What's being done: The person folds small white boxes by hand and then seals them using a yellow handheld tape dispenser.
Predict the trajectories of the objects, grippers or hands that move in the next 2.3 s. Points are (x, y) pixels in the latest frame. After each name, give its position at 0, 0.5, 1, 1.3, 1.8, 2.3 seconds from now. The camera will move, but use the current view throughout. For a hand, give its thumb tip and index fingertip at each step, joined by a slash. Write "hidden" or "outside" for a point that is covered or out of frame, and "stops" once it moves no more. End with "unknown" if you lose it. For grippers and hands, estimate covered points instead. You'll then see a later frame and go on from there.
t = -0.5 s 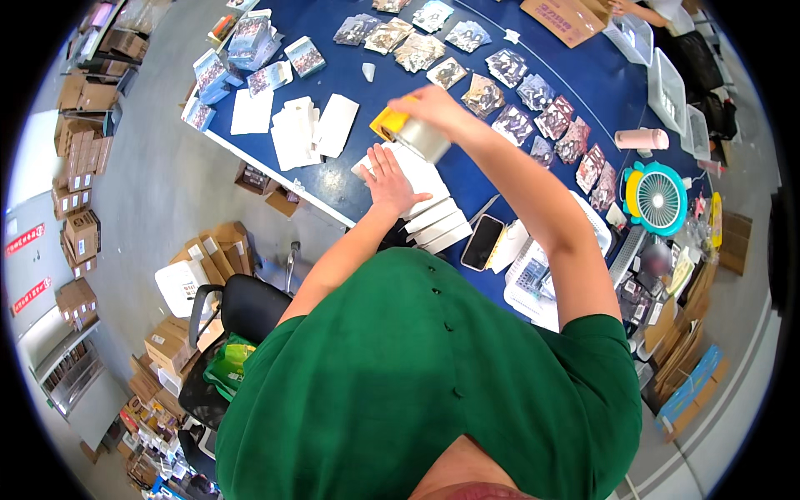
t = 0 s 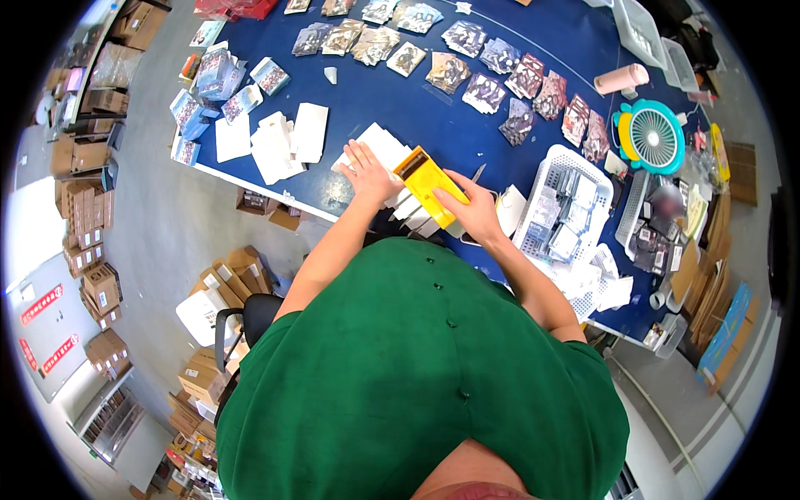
yellow handheld tape dispenser: (431, 186) (441, 210) (447, 213) stops
left hand: (403, 181)/(359, 144) (405, 186)/(361, 145) (401, 161)/(369, 127) (402, 146)/(371, 122) (428, 233)/(402, 181) (440, 232)/(410, 181)
right hand: (437, 192)/(446, 173) (449, 226)/(456, 200) (455, 224)/(459, 203) (452, 226)/(457, 205) (453, 220)/(458, 202) (459, 215)/(462, 200)

